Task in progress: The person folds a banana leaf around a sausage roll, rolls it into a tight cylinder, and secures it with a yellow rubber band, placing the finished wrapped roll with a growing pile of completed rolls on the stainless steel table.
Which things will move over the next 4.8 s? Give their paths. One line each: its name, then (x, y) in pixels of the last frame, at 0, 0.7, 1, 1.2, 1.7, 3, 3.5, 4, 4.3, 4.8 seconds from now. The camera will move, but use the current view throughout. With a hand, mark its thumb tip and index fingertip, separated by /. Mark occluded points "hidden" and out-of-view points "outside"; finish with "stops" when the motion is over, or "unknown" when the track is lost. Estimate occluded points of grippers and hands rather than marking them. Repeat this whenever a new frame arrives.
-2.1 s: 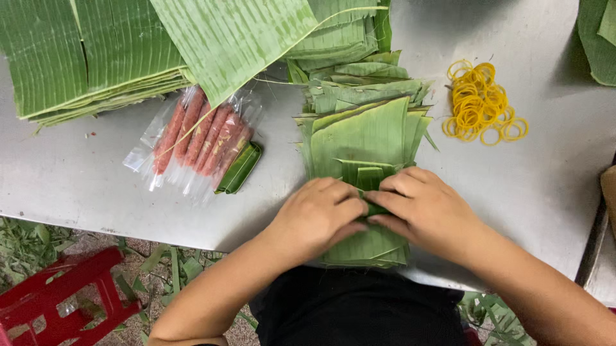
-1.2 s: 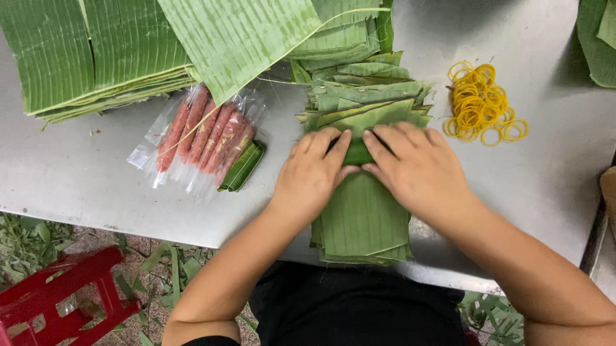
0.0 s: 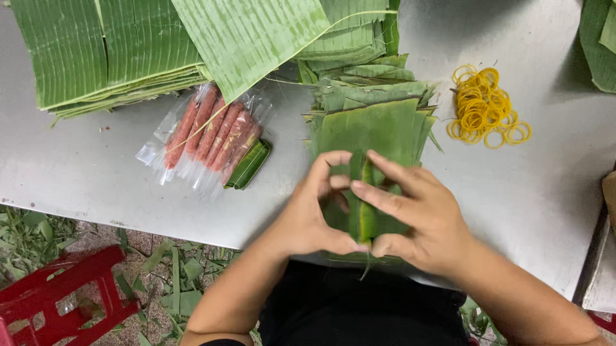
banana leaf wrapped roll: (364, 200) (350, 229) (373, 225) (378, 227) (358, 220) (343, 199) (270, 161) (355, 213) (351, 222) (276, 167)
yellow rubber band: hidden hidden hidden hidden (465, 86) (362, 202) (324, 198) (381, 220) (366, 224) hidden
left hand: (362, 250)/(354, 159) (368, 247)/(385, 213) (365, 259)/(376, 193) (357, 241)/(383, 193) (365, 255)/(350, 179) (343, 233)/(333, 159) (278, 183)/(284, 129) (369, 248)/(334, 174) (362, 261)/(350, 179) (276, 207)/(292, 167)
right hand: (372, 251)/(362, 190) (357, 261)/(359, 226) (387, 200)/(372, 191) (397, 199)/(387, 187) (459, 91)/(462, 82) (368, 241)/(366, 238) (370, 282)/(375, 265) (378, 248)/(346, 223) (378, 221)/(354, 187) (307, 74)/(300, 82)

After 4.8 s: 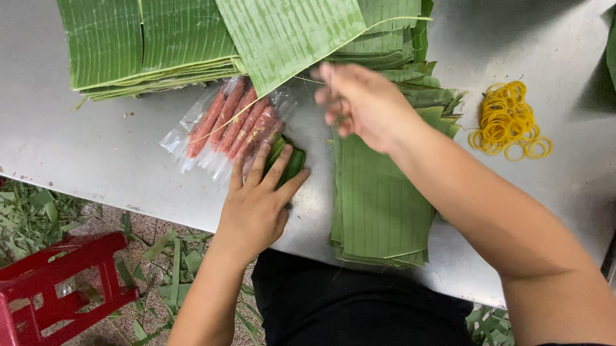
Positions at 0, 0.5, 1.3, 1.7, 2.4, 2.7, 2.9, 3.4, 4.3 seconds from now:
large pale green banana leaf: (289, 33) (288, 100) (216, 125) (120, 180) (349, 238) (355, 250) (356, 262) (380, 186) (382, 178)
pink sausage in plastic: (206, 123) (206, 123) (206, 123) (206, 123) (206, 123) (206, 123) (206, 123) (210, 114) (336, 202)
left hand: (287, 205)/(306, 166) (282, 137)/(291, 120) (317, 170)/(323, 125) (115, 178)/(124, 147) (309, 186)/(335, 196) (355, 209)/(363, 202) (366, 243)/(363, 233) (203, 119)/(197, 113) (325, 209)/(329, 189)
right hand: (330, 75)/(320, 83) (354, 172)/(351, 187) (352, 211)/(369, 232) (525, 122)/(519, 143) (359, 269)/(348, 202) (364, 265)/(369, 210) (360, 225)/(383, 219) (387, 223)/(365, 203) (380, 237)/(372, 200)

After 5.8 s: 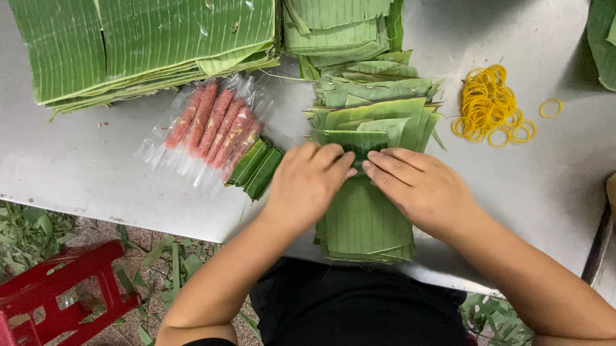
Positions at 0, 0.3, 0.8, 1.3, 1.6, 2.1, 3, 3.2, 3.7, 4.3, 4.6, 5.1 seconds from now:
banana leaf wrapped roll: (358, 161) (356, 187) (365, 190) (365, 179) (367, 165) (368, 141) (375, 211) (363, 205) (361, 242) (380, 231) (394, 232) (375, 221)
left hand: (352, 177)/(349, 155) (360, 260)/(363, 225) (362, 193)/(357, 173) (356, 186)/(353, 170) (359, 183)/(357, 160) (360, 158)/(364, 125) (356, 263)/(363, 157) (362, 245)/(354, 161) (358, 228)/(386, 216) (363, 258)/(387, 192) (389, 262)/(400, 191) (376, 254)/(367, 179)
right hand: (389, 188)/(369, 165) (381, 209)/(371, 187) (384, 204)/(384, 178) (381, 191)/(378, 176) (379, 182)/(377, 155) (376, 160)/(379, 130) (371, 241)/(368, 179) (372, 248)/(360, 181) (367, 238)/(371, 224) (394, 199)/(385, 192) (407, 198)/(390, 199) (556, 111)/(562, 116)

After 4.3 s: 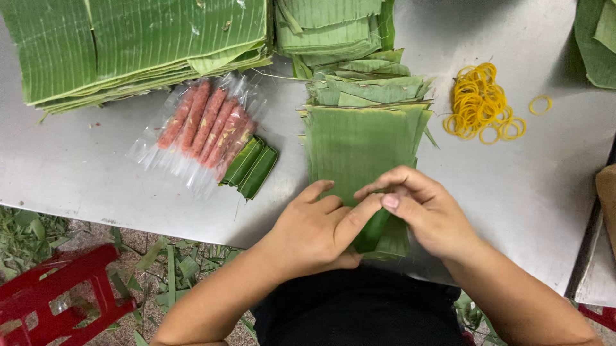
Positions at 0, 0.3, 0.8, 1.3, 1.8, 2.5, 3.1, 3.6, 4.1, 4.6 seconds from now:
banana leaf wrapped roll: (375, 229) (389, 230) (370, 219) (337, 242) (331, 202) (339, 214) (287, 233) (278, 185) (273, 194) (273, 194)
large dark green banana leaf: (137, 37) (137, 37) (137, 37) (137, 37) (137, 37) (137, 37) (137, 37) (137, 37) (137, 37) (169, 61)
yellow rubber band: (539, 105) (539, 105) (532, 112) (386, 186) (323, 204) (337, 215) (294, 233) hidden hidden hidden
left hand: (359, 257)/(382, 190) (385, 260)/(394, 189) (372, 252)/(362, 177) (343, 298)/(361, 179) (335, 248)/(345, 160) (365, 245)/(320, 172) (320, 276)/(304, 178) (312, 226)/(302, 188) (296, 223)/(299, 206) (48, 159)/(135, 108)
right hand: (389, 198)/(380, 191) (402, 197)/(385, 198) (547, 110)/(553, 114) (392, 180)/(381, 191) (350, 248)/(365, 241) (367, 247)/(336, 218) (326, 164)/(332, 177) (251, 26)/(248, 7) (113, 110)/(114, 113) (267, 64)/(250, 58)

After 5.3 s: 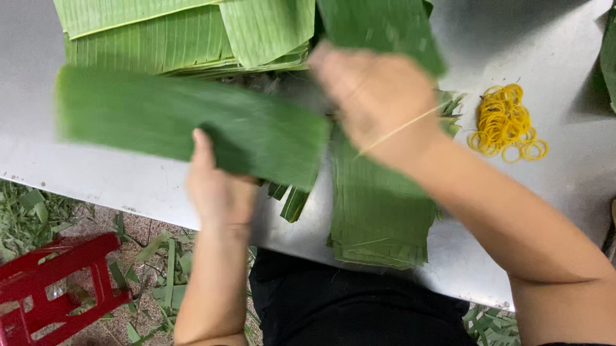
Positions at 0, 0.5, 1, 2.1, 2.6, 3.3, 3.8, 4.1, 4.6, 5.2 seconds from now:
large dark green banana leaf: (193, 123) (131, 143) (280, 122) (80, 239) (319, 157) (377, 234) (448, 186) (382, 175) (392, 170) (392, 170)
torn banana leaf piece: (380, 29) (392, 45) (403, 60) hidden (394, 41) stops
pink sausage in plastic: (226, 113) (226, 113) (226, 113) (226, 113) (226, 113) (226, 113) (226, 113) (228, 109) (362, 194) (379, 207)
left hand: (189, 131)/(204, 111) (113, 159)/(127, 115) (301, 172)/(308, 176) (29, 217)/(26, 197) (341, 197)/(329, 162) (380, 219)/(380, 209) (281, 152)/(270, 130) (233, 123)/(213, 109) (356, 205)/(364, 188) (348, 205)/(339, 204)
right hand: (355, 91)/(333, 78) (448, 24)/outside (381, 160)/(366, 171) unknown

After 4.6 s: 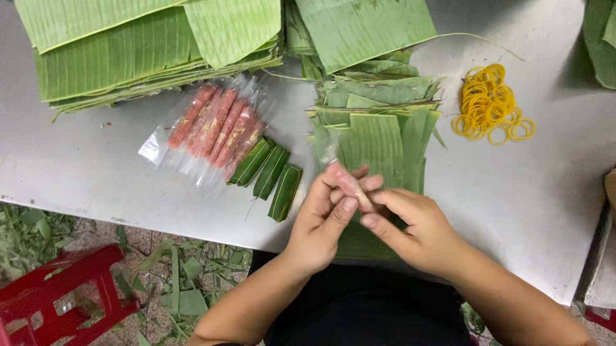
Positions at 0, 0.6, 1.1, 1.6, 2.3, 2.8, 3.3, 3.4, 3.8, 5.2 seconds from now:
banana leaf wrapped roll: hidden hidden (369, 187) (368, 174) (353, 179) (363, 184) (364, 165) (367, 162) (360, 131) (366, 221)
pink sausage in plastic: (348, 186) (368, 199) hidden hidden hidden hidden hidden hidden hidden hidden
left hand: (347, 199)/(354, 181) (340, 198)/(332, 199) (359, 193)/(355, 177) (358, 186)/(355, 168) (350, 235)/(361, 215) (363, 176)/(362, 161) (362, 172)/(360, 157) (356, 176)/(359, 155) (356, 150)/(351, 113) (371, 248)/(369, 188)
right hand: (368, 226)/(365, 207) (393, 203)/(405, 203) (383, 199)/(380, 180) (379, 184)/(374, 166) (374, 191)/(364, 165) (382, 194)/(380, 172) (378, 181)/(374, 161) (376, 177)/(371, 153) (375, 149)/(372, 119) (373, 258)/(359, 216)

